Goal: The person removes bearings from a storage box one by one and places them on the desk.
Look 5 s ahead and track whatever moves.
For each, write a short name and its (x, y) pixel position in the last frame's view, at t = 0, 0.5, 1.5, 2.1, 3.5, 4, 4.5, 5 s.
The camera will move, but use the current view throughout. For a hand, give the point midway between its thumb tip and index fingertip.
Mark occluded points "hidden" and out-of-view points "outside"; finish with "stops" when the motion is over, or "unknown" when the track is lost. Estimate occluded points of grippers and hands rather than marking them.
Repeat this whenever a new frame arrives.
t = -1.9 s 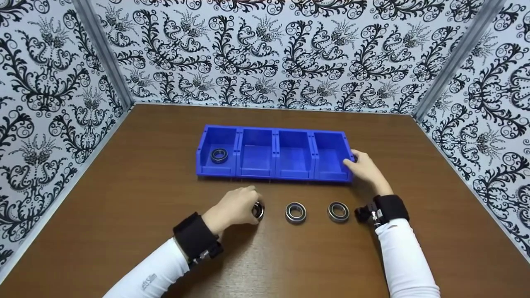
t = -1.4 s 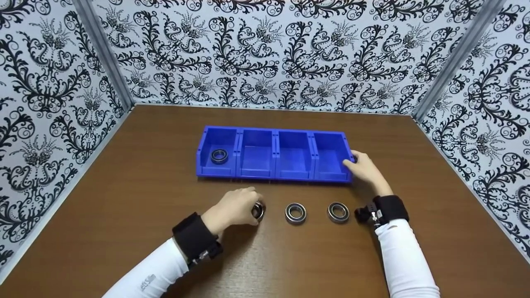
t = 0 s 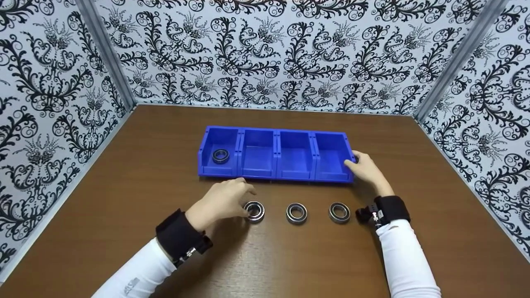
left hand: (253, 207) (245, 198) (235, 178) (230, 167) (226, 158) stops

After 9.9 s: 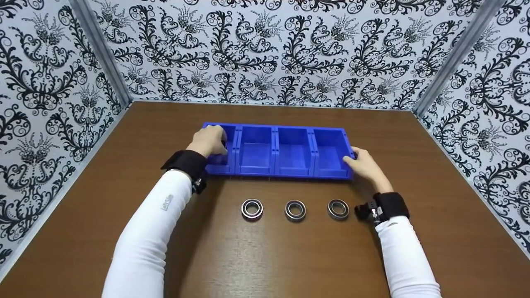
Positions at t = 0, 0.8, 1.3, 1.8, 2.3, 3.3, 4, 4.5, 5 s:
steel ball bearing: (221, 142) (221, 138) (220, 136) (220, 136) (219, 136) (215, 141) (212, 148) (210, 154) (208, 161)
left hand: (225, 149) (225, 145) (225, 143) (225, 142) (225, 141) (221, 147) (218, 154) (218, 159) (216, 166)

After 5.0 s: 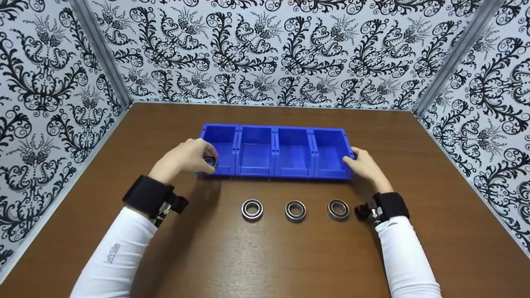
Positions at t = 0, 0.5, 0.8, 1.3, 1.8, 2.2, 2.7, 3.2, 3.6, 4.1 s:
steel ball bearing: (208, 161) (208, 167) (207, 172) (208, 181) (208, 190) (208, 196) (210, 200) (212, 205) stops
left hand: (216, 166) (216, 173) (215, 177) (215, 187) (216, 196) (216, 201) (217, 208) (219, 212) stops

